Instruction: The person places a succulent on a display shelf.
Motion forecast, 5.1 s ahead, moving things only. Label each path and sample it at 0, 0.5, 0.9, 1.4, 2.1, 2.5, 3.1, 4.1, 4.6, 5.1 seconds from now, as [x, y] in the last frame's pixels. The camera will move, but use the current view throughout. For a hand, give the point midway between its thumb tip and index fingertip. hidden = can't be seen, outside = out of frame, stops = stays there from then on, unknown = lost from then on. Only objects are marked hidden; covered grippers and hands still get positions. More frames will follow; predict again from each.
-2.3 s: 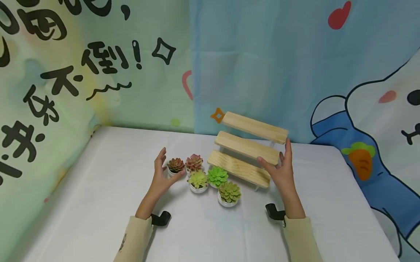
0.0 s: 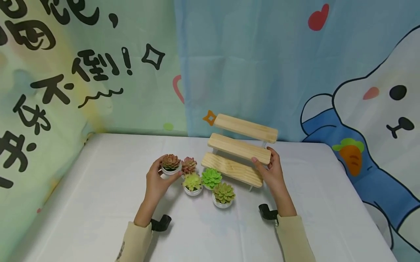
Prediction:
red-green succulent in round white pot: [171, 164] [179, 162] [191, 162] [205, 155] [225, 144] [234, 138] [248, 126] [266, 124] stops
left hand: [190, 161] [198, 159] [210, 160] [224, 153] [242, 144] [251, 139] [264, 128] [281, 127] [275, 127] [260, 134]

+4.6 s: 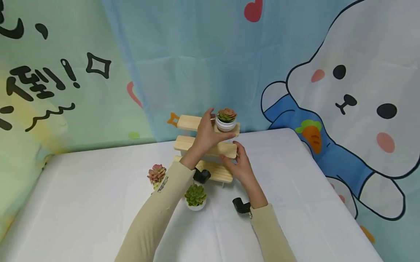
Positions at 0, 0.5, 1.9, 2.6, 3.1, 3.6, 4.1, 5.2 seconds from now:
pink succulent in square white pot: [157, 175] [157, 175] [157, 175] [157, 175] [157, 175] [155, 175] [155, 175] [146, 165]
left hand: [236, 121] [222, 130] [170, 153] [164, 170] [169, 173] [170, 173] [170, 172] [163, 164]

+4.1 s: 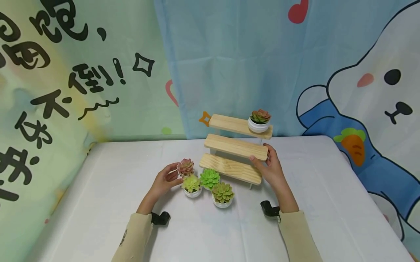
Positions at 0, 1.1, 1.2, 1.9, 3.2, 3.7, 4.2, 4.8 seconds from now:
pink succulent in square white pot: [186, 169] [178, 158] [179, 157] [187, 147] [220, 123] [231, 117] [235, 114] [235, 116]
left hand: [197, 168] [191, 160] [191, 158] [199, 148] [230, 127] [240, 121] [245, 117] [245, 119]

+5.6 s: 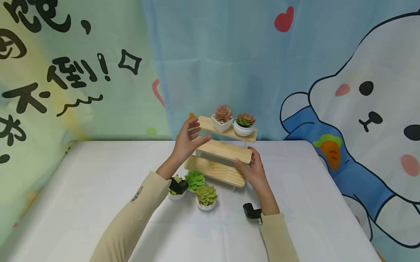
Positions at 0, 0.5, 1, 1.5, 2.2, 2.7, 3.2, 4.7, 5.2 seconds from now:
pale yellow-green succulent in round white pot: [176, 189] [176, 189] [176, 189] [176, 189] [176, 186] [175, 186] [175, 186] [170, 181] [175, 178]
left hand: [217, 128] [207, 139] [198, 154] [191, 169] [192, 181] [193, 183] [192, 182] [187, 179] [192, 175]

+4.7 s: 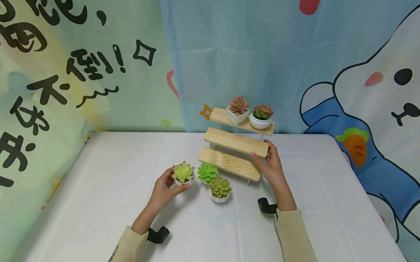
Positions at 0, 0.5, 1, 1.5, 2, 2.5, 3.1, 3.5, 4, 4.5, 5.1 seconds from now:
pale yellow-green succulent in round white pot: [184, 175] [188, 171] [202, 162] [217, 153] [231, 144] [243, 137] [247, 137] stops
left hand: [200, 173] [205, 169] [218, 161] [232, 154] [246, 145] [257, 138] [262, 140] [260, 138] [248, 141] [232, 149] [218, 162]

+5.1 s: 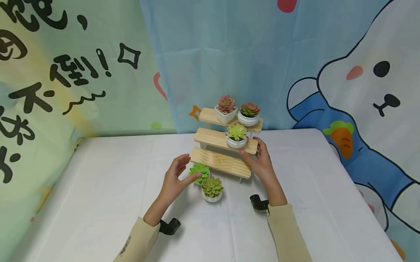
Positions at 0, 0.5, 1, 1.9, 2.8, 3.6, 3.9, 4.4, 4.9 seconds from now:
bright green succulent in white pot: [199, 173] [199, 173] [199, 173] [198, 174] [186, 177] [178, 177] [182, 173] [186, 158] [194, 142]
left hand: [209, 162] [206, 169] [207, 173] [212, 172] [202, 174] [195, 174] [198, 170] [202, 156] [208, 142]

